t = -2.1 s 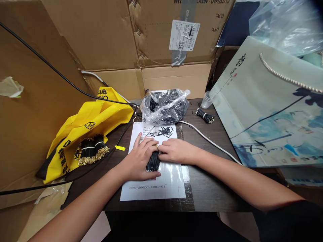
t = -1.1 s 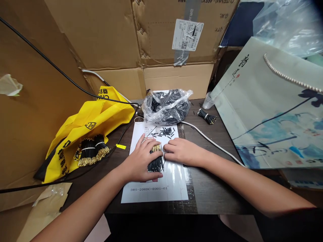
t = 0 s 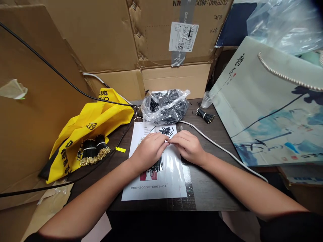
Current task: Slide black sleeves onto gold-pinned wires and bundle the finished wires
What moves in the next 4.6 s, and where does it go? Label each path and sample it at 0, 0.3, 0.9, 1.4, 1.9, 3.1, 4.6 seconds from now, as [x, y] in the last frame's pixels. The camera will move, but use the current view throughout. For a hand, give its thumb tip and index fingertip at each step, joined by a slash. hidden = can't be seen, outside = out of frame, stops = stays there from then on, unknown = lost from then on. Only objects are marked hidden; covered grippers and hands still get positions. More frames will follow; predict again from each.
short black sleeve: hidden hidden hidden [168, 136] [169, 138] [171, 143] [171, 144]
left hand: [169, 144]/[169, 143] [165, 143]/[166, 143] [162, 143]/[162, 143] [164, 143]/[164, 142] [163, 144]/[165, 143] [166, 145]/[167, 144] [166, 146]/[167, 146]
right hand: [175, 143]/[169, 143] [175, 142]/[171, 133] [170, 139]/[168, 137] [168, 137]/[168, 138] [173, 138]/[170, 140] [173, 143]/[171, 143] [173, 145]/[171, 145]

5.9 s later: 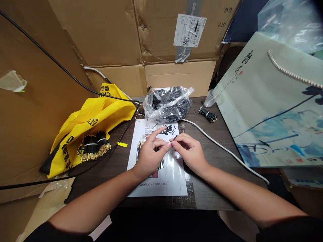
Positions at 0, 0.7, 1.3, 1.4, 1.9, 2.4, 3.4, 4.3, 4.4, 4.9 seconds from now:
black gold-pinned wire: [169, 143] [195, 143] [192, 138] stops
black gold-pinned wire: hidden hidden hidden hidden hidden [158, 139] [166, 141] [166, 138] [164, 138] [189, 140]
short black sleeve: hidden hidden [172, 132] [172, 132] [167, 146] [166, 143] [169, 141] [165, 144] [164, 145] hidden
left hand: [171, 143]/[165, 128] [156, 144]/[146, 150] [153, 147]/[147, 152] [153, 147]/[147, 152] [155, 146]/[148, 152] [157, 142]/[154, 148] [163, 143]/[166, 141] [166, 141]/[166, 142] [166, 142]/[164, 143] [163, 140]/[161, 142]
right hand: [172, 143]/[171, 145] [194, 139]/[199, 144] [175, 133]/[173, 134] [175, 133]/[173, 134] [170, 145]/[168, 146] [169, 145]/[165, 144] [171, 142]/[169, 142] [165, 148]/[163, 149] [163, 149]/[162, 151] [192, 150]/[193, 154]

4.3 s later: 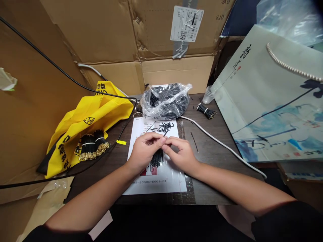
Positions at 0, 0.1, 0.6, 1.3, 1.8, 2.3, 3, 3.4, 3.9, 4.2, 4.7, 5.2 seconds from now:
black gold-pinned wire: [165, 135] [162, 135] [188, 137] [193, 140] hidden hidden [195, 141] stops
black gold-pinned wire: hidden hidden hidden hidden hidden [153, 133] [162, 139] stops
short black sleeve: hidden hidden hidden hidden [165, 129] [166, 128] [170, 139] [170, 138] [170, 138] [169, 138] stops
left hand: [165, 139]/[164, 140] [165, 139]/[163, 140] [161, 138]/[160, 140] [157, 144]/[152, 148] [155, 143]/[150, 150] [156, 136]/[157, 137] [164, 143]/[166, 142] stops
right hand: [163, 146]/[161, 147] [162, 147]/[160, 149] [191, 147]/[192, 151] [191, 140]/[194, 142] [167, 132]/[165, 131] [167, 128]/[166, 129] [173, 137]/[170, 137] [174, 136]/[171, 136] [174, 136]/[171, 136] [173, 136]/[170, 137] [170, 138]/[168, 139] [170, 139]/[169, 143]

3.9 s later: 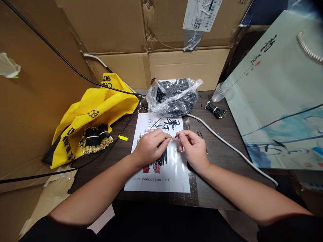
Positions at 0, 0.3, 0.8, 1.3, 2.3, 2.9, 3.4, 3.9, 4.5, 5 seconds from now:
black gold-pinned wire: [171, 138] [171, 137] [170, 136] [171, 139] [171, 135] [204, 141] [206, 142] stops
left hand: [169, 141]/[171, 139] [168, 140]/[171, 139] [168, 139]/[170, 139] [168, 141]/[171, 139] [175, 140]/[175, 142] [162, 136]/[155, 141] [162, 144]/[154, 147] [158, 142]/[153, 148] [162, 137]/[158, 144] [163, 137]/[168, 134]
right hand: [181, 134]/[177, 135] [180, 134]/[176, 135] [177, 136]/[174, 137] [176, 137]/[175, 141] [168, 150]/[167, 153] [200, 140]/[205, 145] [209, 146]/[211, 151] [203, 130]/[207, 134] [201, 121]/[197, 121] [202, 122]/[199, 123]

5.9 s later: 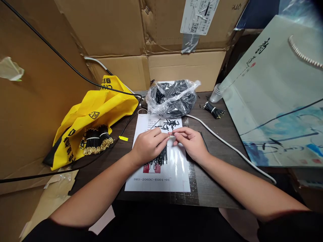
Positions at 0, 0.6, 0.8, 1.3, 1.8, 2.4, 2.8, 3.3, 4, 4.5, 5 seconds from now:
black gold-pinned wire: [169, 134] [168, 134] [168, 134] [168, 135] [170, 136] [172, 137] [171, 138] [172, 134] [191, 136] [206, 144] [205, 142]
left hand: [168, 139]/[168, 137] [166, 139]/[167, 138] [167, 139]/[168, 138] [167, 139]/[167, 139] [168, 140]/[169, 139] [168, 141]/[171, 138] [169, 142]/[170, 139] [172, 140]/[171, 138] [169, 139]/[164, 143] [164, 140]/[157, 145] [163, 144]/[156, 146]
right hand: [176, 135]/[173, 133] [175, 135]/[172, 135] [174, 136]/[172, 135] [175, 135]/[173, 135] [175, 135]/[174, 137] [173, 138]/[174, 143] [173, 137]/[176, 146] [175, 138]/[172, 144] [196, 145]/[203, 150] [208, 145]/[214, 151] [194, 138]/[198, 139]

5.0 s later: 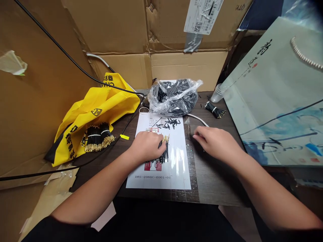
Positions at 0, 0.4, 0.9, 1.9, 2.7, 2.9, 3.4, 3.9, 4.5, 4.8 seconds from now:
short black sleeve: hidden hidden hidden [174, 125] [173, 131] [174, 133] stops
left hand: [164, 142]/[157, 144] [162, 141]/[157, 143] [162, 142]/[158, 144] [161, 141]/[156, 144] [166, 137]/[164, 138] [167, 138]/[168, 136] stops
right hand: [196, 136]/[199, 138] [175, 129]/[174, 129] [177, 129]/[173, 127] [177, 129]/[175, 131] [175, 131]/[173, 129] [177, 131]/[177, 130] [175, 130]/[175, 133] [177, 129]/[177, 132] [176, 131]/[177, 135] [175, 131]/[178, 136]

